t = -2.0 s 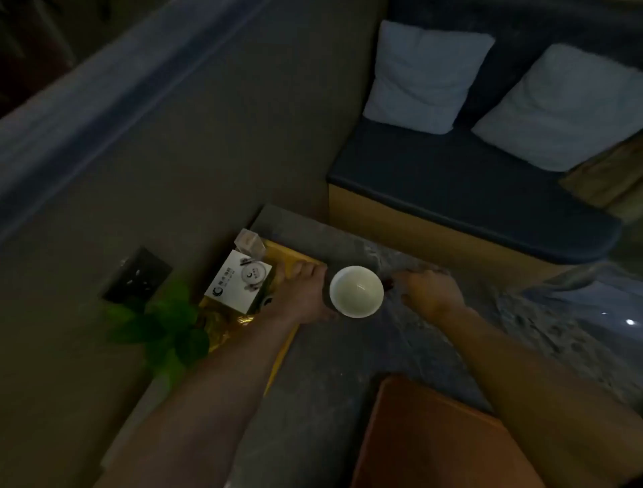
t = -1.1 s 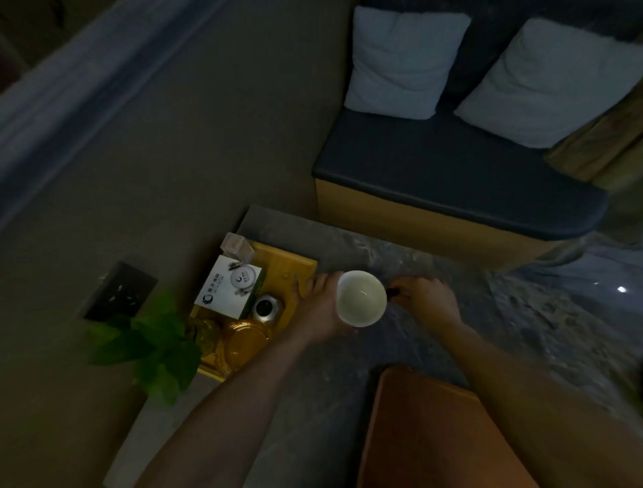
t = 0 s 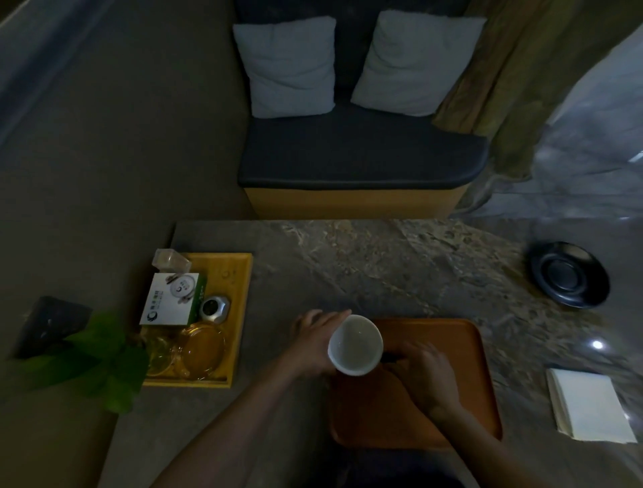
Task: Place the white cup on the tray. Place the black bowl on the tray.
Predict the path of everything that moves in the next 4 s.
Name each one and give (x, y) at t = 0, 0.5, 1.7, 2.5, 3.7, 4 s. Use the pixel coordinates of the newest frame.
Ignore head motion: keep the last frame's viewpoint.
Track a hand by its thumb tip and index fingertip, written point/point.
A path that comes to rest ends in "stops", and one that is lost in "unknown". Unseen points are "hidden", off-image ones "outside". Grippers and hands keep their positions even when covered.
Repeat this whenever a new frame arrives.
left hand: (350, 368)/(346, 308) (348, 356)/(339, 304) outside/(486, 453) (539, 402)/(519, 380) (549, 299)/(521, 253) (560, 301)/(528, 247)
right hand: (387, 363)/(382, 353) (383, 365)/(384, 355) outside outside (610, 309)/(614, 257) (597, 309)/(600, 258)

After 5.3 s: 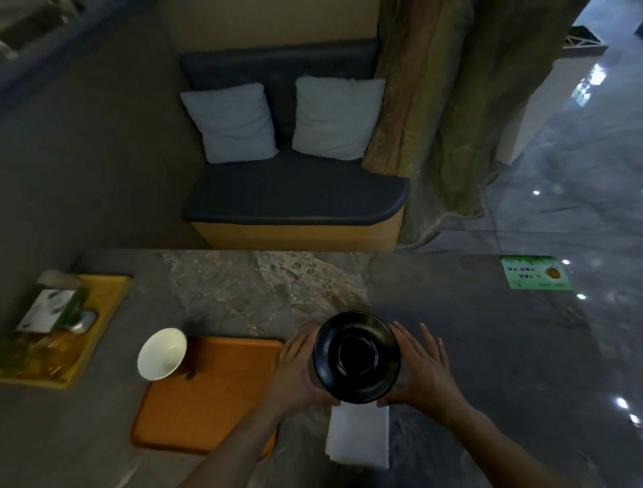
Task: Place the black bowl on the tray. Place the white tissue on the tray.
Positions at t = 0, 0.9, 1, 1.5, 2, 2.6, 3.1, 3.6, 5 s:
shallow black bowl: (357, 357) (241, 408) (238, 409) (240, 404) (245, 395) stops
left hand: (345, 401)/(323, 325) (228, 452)/(225, 374) (222, 451)/(224, 379) (224, 445)/(216, 371) (231, 430)/(219, 364) (231, 428)/(219, 360) (225, 422)/(212, 377) (233, 446)/(233, 440) (342, 420)/(346, 386)
right hand: (372, 407)/(389, 325) (245, 453)/(283, 370) (240, 455)/(281, 373) (241, 449)/(275, 372) (250, 437)/(281, 366) (251, 429)/(283, 363) (258, 434)/(288, 380) (286, 443)/(301, 423) (376, 448)/(383, 398)

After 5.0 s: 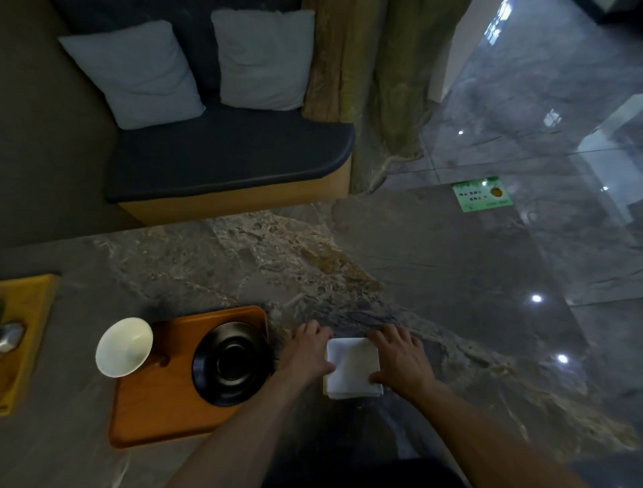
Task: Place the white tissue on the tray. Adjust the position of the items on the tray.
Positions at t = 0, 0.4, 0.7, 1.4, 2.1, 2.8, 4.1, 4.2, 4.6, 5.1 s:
folded white tissue: (353, 367) (353, 372) (347, 378) (288, 405) (133, 443) (132, 428) (145, 404) (146, 404) (144, 405) (133, 408)
left hand: (333, 364)/(331, 333) (334, 365)/(328, 348) (330, 374)/(324, 361) (252, 386)/(252, 375) (95, 421)/(103, 420) (108, 437)/(108, 401) (121, 441)/(126, 418) (121, 441)/(126, 419) (119, 441)/(126, 420) (96, 402)/(91, 361)
right hand: (369, 379)/(368, 334) (369, 377)/(370, 343) (368, 372)/(372, 362) (307, 365)/(307, 363) (150, 423)/(166, 398) (147, 432)/(153, 398) (155, 435)/(167, 398) (158, 434)/(168, 399) (155, 438)/(163, 405) (153, 387)/(160, 357)

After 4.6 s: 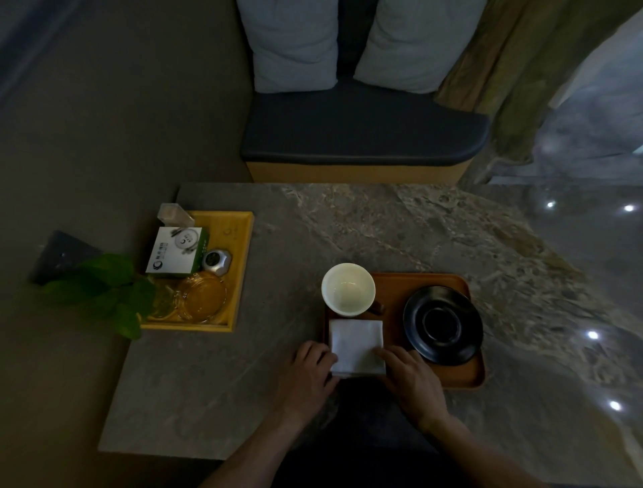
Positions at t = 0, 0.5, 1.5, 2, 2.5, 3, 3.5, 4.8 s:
left hand: (341, 375)/(339, 358) (330, 334)/(317, 296) (352, 318)/(332, 272) (349, 316)/(337, 264) (353, 316)/(338, 266) (354, 317)/(340, 267) (353, 316)/(338, 267) (367, 379)/(351, 345)
right hand: (375, 380)/(376, 351) (383, 331)/(387, 305) (395, 303)/(390, 289) (398, 301)/(390, 289) (398, 294)/(389, 285) (399, 293)/(390, 285) (398, 293)/(390, 285) (432, 380)/(440, 355)

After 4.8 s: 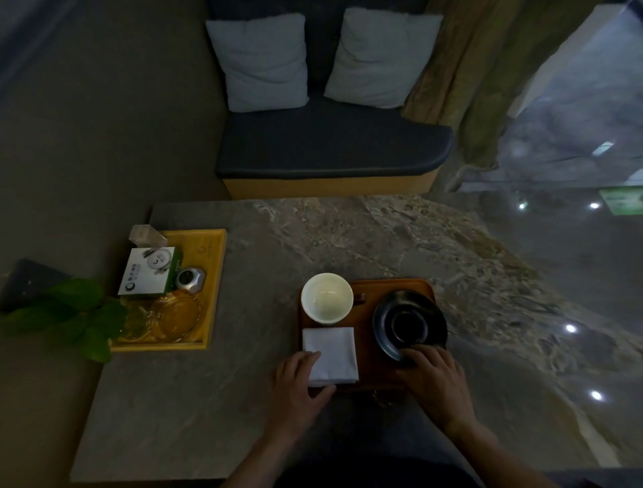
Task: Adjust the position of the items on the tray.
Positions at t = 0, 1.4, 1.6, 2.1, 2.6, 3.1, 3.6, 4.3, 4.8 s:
shallow black bowl: (410, 326) (422, 322) (419, 323) (412, 325) (408, 326) (405, 326) (402, 327) stops
left hand: (337, 385)/(322, 353) (395, 358)/(366, 312) (393, 359)/(365, 312) (386, 362)/(359, 314) (384, 361)/(357, 314) stops
right hand: (400, 381)/(407, 356) (434, 357)/(445, 306) (432, 359)/(443, 309) (425, 360)/(437, 309) (424, 360)/(437, 309) stops

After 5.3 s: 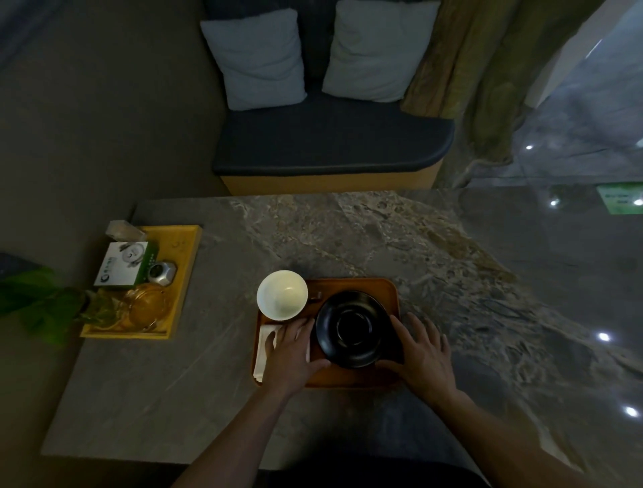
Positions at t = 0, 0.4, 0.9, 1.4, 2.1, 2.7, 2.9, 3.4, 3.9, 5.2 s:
left hand: (330, 357)/(311, 315) (286, 376)/(280, 351) (252, 385)/(255, 357) (260, 376)/(266, 345) (264, 377)/(268, 347) (266, 375)/(269, 345) (267, 375)/(269, 345) (267, 375)/(270, 345) (267, 372)/(270, 343) (263, 380)/(269, 348)
right hand: (377, 359)/(395, 314) (365, 370)/(376, 343) (310, 401)/(315, 374) (297, 386)/(302, 355) (306, 396)/(304, 361) (309, 395)/(307, 363) (309, 394)/(308, 365) (308, 392)/(307, 367) (305, 384)/(307, 362) (295, 379)/(302, 358)

